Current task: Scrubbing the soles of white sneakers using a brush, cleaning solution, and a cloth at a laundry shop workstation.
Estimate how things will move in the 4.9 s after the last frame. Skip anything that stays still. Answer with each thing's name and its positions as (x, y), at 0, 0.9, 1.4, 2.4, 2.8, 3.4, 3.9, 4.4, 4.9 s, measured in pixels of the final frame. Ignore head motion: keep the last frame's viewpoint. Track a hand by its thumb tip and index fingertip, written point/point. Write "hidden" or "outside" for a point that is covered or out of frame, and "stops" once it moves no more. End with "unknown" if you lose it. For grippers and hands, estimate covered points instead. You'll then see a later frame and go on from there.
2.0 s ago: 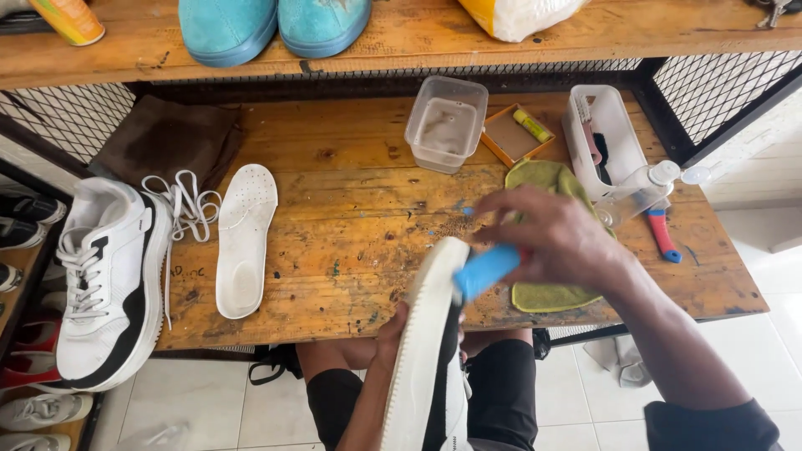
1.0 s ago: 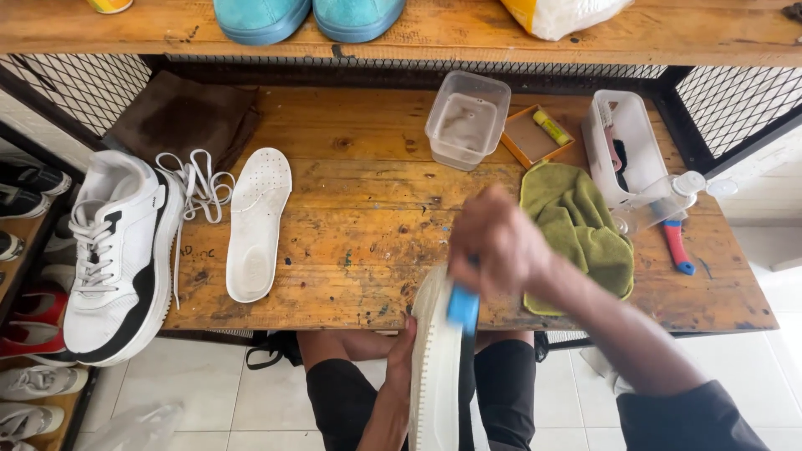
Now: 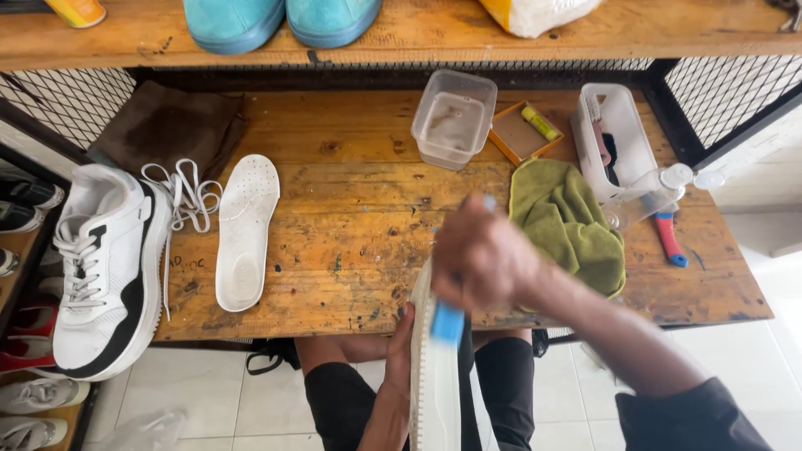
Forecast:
blue scrub brush: (451, 311) (446, 284) (446, 282) (445, 285) (446, 263) (438, 334) (450, 255) (456, 295) (458, 323)
white and black sneaker: (442, 370) (444, 377) (451, 383) (447, 385) (445, 385) (445, 390) (439, 381) (439, 383) (431, 384)
left hand: (410, 306)/(448, 304) (408, 320)/(448, 318) (415, 327)/(454, 332) (411, 332)/(451, 337) (411, 332)/(449, 339) (407, 332)/(434, 329) (405, 329)/(443, 329) (403, 331)/(440, 326) (397, 332)/(436, 321)
right hand: (442, 263)/(460, 273) (437, 246)/(450, 259) (434, 253)/(452, 267) (431, 258)/(457, 271) (434, 243)/(454, 261) (419, 294)/(447, 302) (437, 235)/(455, 249) (443, 259)/(453, 273) (442, 276)/(462, 286)

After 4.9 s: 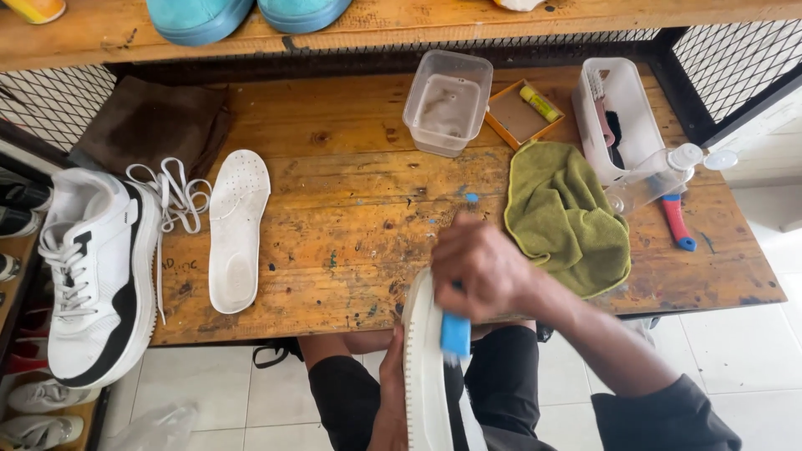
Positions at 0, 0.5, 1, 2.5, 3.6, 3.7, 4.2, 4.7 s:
blue scrub brush: (456, 321) (451, 265) (443, 362) (449, 273) (458, 278) (443, 343) (444, 283) (440, 379)
white and black sneaker: (435, 378) (438, 383) (447, 401) (450, 389) (448, 388) (442, 394) (451, 388) (451, 415)
left hand: (399, 327)/(438, 314) (401, 332)/(436, 325) (409, 331)/(444, 328) (409, 339)/(449, 338) (406, 335)/(449, 339) (405, 333)/(444, 329) (410, 334)/(447, 329) (411, 336)/(443, 322)
right hand: (438, 273)/(460, 282) (443, 242)/(462, 253) (428, 303)/(448, 311) (434, 254)/(439, 268) (442, 251)/(461, 261) (427, 288)/(457, 295) (438, 263)/(452, 275) (429, 313)/(450, 324)

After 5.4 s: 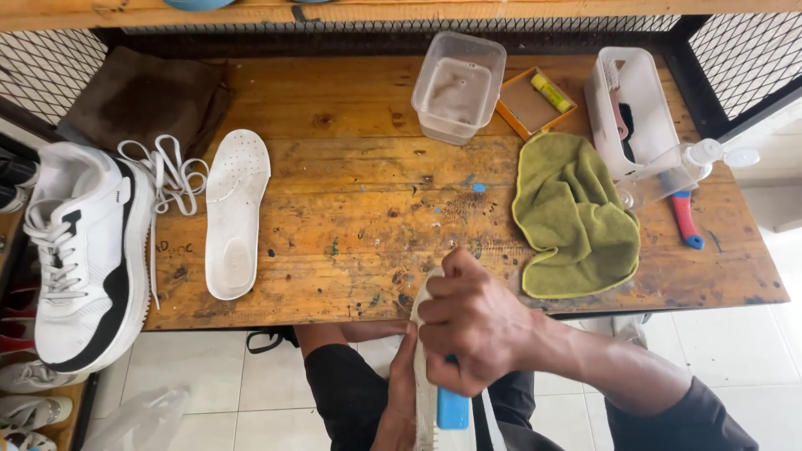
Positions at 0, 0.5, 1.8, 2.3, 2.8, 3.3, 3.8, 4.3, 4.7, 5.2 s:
blue scrub brush: (452, 393) (462, 283) (466, 370) (471, 263) (474, 315) (465, 334) (465, 304) (457, 319) (462, 301) (455, 366)
white and black sneaker: (446, 407) (452, 376) (446, 391) (450, 380) (443, 370) (437, 370) (446, 363) (448, 373) (455, 373) (444, 393)
left hand: (410, 324)/(442, 310) (411, 325)/(452, 325) (412, 328)/(437, 325) (412, 331)/(452, 332) (406, 329)/(463, 327) (404, 327)/(442, 319) (411, 312)/(449, 309) stops
right hand: (438, 317)/(458, 329) (451, 262)/(462, 275) (437, 310)/(464, 319) (460, 246)/(469, 259) (454, 272)/(482, 285) (448, 290)/(467, 304) (458, 263)/(468, 277) (446, 279)/(468, 289) (448, 269)/(471, 284) (444, 301)/(464, 313)

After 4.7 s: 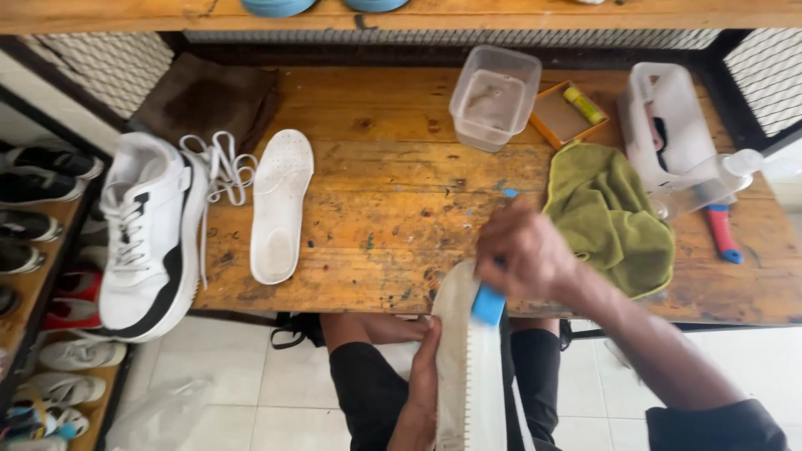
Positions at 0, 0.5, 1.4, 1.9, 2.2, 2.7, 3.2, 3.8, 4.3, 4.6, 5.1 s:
blue scrub brush: (491, 294) (483, 354) (497, 266) (496, 325) (479, 331) (484, 275) (478, 378) (497, 312) (473, 377) (476, 375) (481, 291)
white and black sneaker: (476, 373) (464, 393) (472, 377) (466, 376) (461, 378) (469, 376) (458, 385) (471, 377) (451, 382) (455, 352) (472, 339)
left hand: (434, 319)/(474, 320) (434, 322)/(470, 316) (434, 329)/(470, 326) (431, 326)/(470, 327) (428, 321)/(471, 326) (432, 326)/(472, 328) (433, 321)/(473, 315) (433, 322)/(473, 323) (430, 319)/(457, 314) (421, 291)/(469, 281) (431, 259)/(465, 253)
right hand: (479, 263)/(500, 278) (474, 292)/(493, 305) (484, 243)/(507, 256) (482, 271)/(502, 282) (474, 274)/(493, 287) (482, 255)/(489, 268) (467, 311)/(490, 319) (492, 274)/(507, 286) (456, 312)/(481, 318) (462, 312)/(488, 322) (472, 267)/(504, 273)

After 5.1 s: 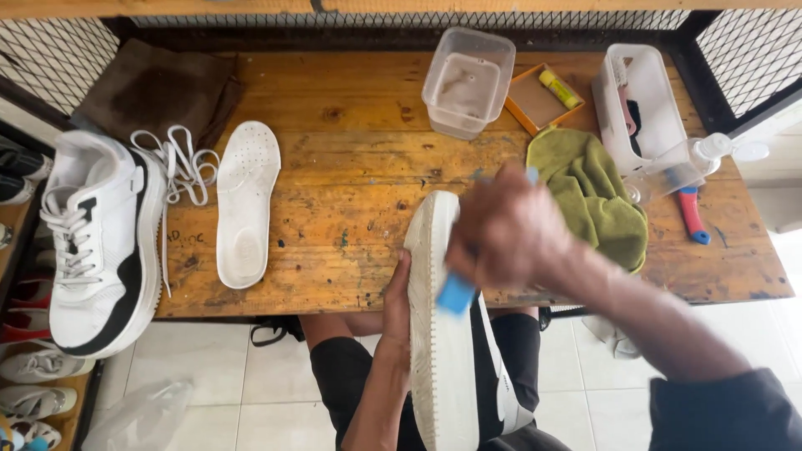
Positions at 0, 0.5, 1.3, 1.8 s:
blue scrub brush: (460, 283) (452, 353) (470, 363) (475, 289)
left hand: (409, 250)/(444, 241) (409, 233)/(443, 224) (400, 245)/(439, 249) (402, 243)/(429, 233)
right hand: (449, 259)/(483, 264) (441, 294)/(473, 300) (446, 322)/(473, 324) (466, 258)/(491, 269)

